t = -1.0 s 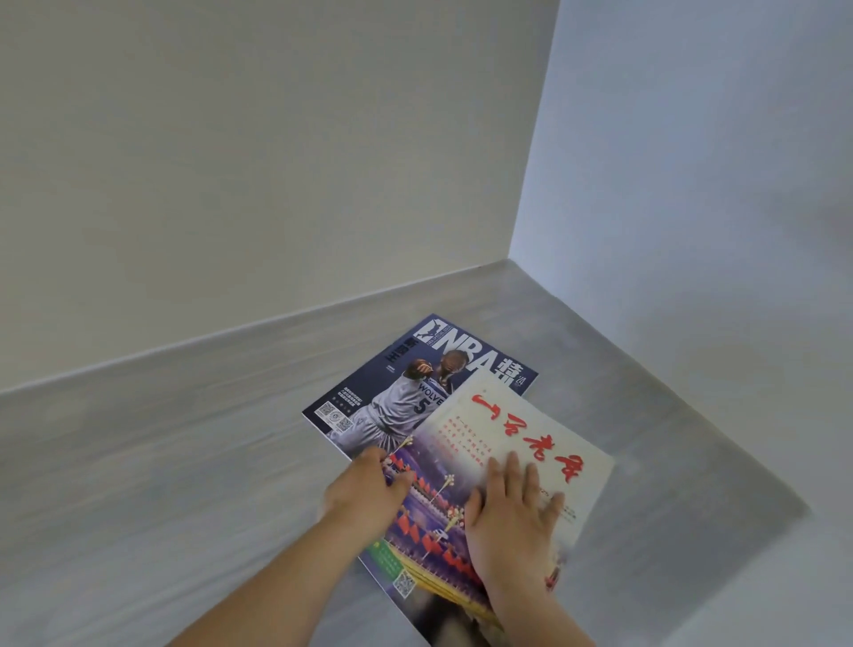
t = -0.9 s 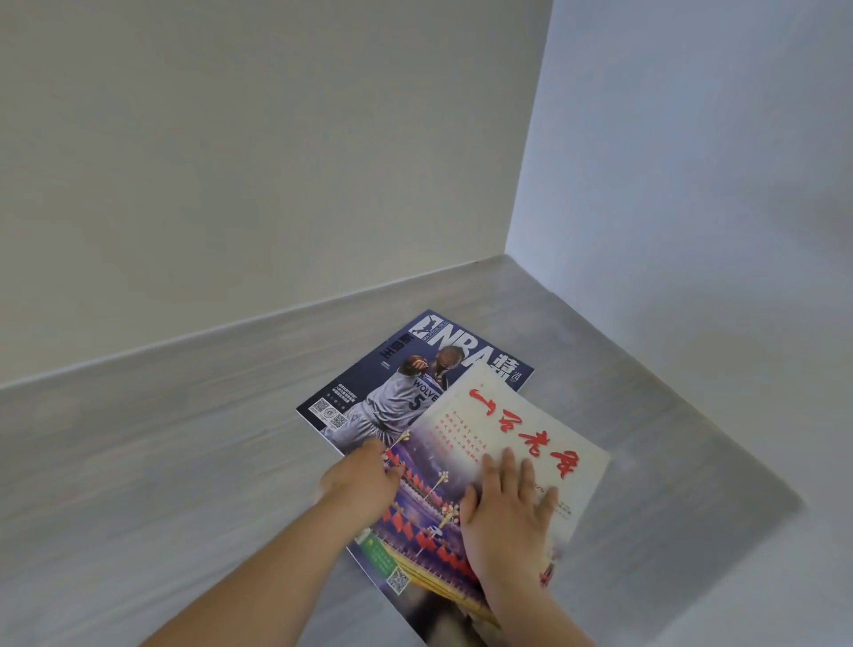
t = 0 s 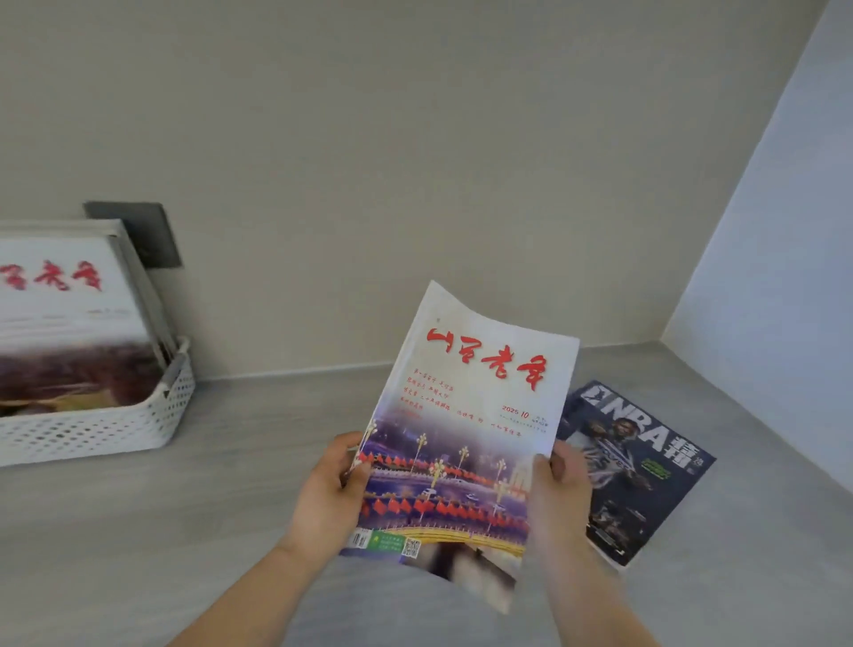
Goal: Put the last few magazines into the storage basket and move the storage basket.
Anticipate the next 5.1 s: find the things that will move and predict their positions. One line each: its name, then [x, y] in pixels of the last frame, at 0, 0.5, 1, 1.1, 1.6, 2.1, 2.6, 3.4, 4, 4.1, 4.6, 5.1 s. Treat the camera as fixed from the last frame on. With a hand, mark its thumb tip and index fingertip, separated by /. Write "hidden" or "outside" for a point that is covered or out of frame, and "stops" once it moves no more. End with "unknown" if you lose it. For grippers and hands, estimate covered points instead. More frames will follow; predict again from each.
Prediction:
white magazine with red Chinese title: [462, 440] [140, 347] [66, 305] [83, 320] [122, 339] [102, 337] [60, 331] stops
dark blue NBA magazine: [620, 467] [620, 467] [620, 467] [620, 467] [620, 467] [620, 467] [620, 467] [612, 456] [612, 460] [612, 453] [382, 422] [3, 354]
left hand: [365, 458]/[378, 441] outside outside outside outside outside [216, 474]/[230, 471] [526, 454]/[505, 421] [528, 433]/[524, 433] [529, 431]/[530, 432] [289, 430]/[287, 427] outside
right hand: [537, 457]/[533, 441] [159, 358]/[135, 349] [79, 289]/[53, 285] [96, 304]/[76, 302] [134, 335]/[148, 307] [130, 356]/[174, 324] [401, 450]/[407, 428] [620, 501]/[648, 479] [624, 503]/[645, 478] [625, 505]/[655, 477] [456, 453]/[450, 436] [142, 382]/[117, 367]

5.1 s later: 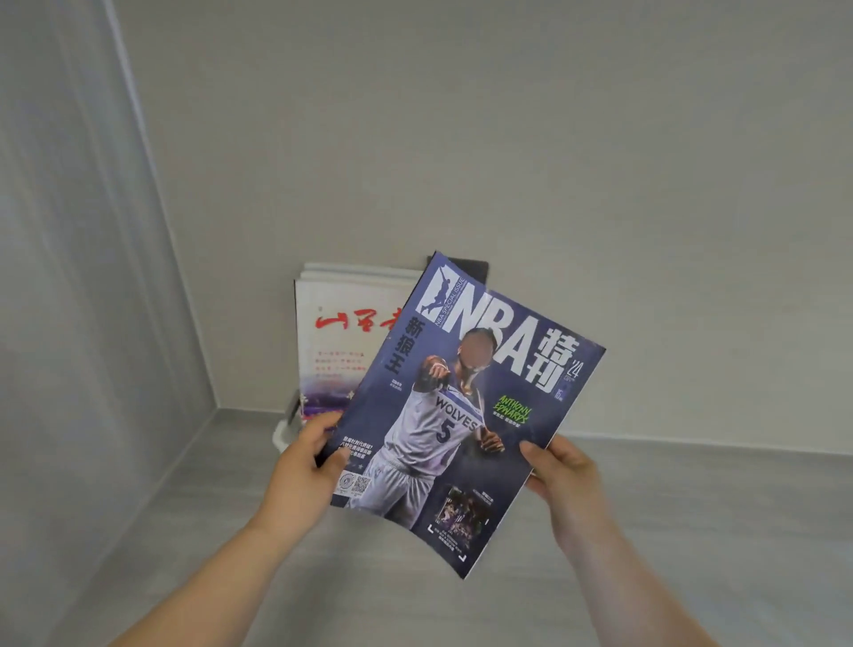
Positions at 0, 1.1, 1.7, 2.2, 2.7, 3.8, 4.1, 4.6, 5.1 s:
dark blue NBA magazine: [456, 414] [377, 377] [378, 375] [372, 381] [295, 474] outside outside outside outside
white perforated storage basket with magazines: [288, 432] [288, 432] [357, 453] [359, 472] [304, 617] outside outside outside outside
left hand: [342, 449]/[357, 418] [307, 405]/[308, 400] [318, 418]/[297, 423] [306, 435]/[287, 443] [209, 569]/[179, 606] outside outside outside unknown
right hand: [518, 448]/[512, 433] [438, 389]/[428, 380] [425, 417]/[437, 426] [417, 431]/[431, 430] [367, 490]/[398, 492] outside outside outside outside

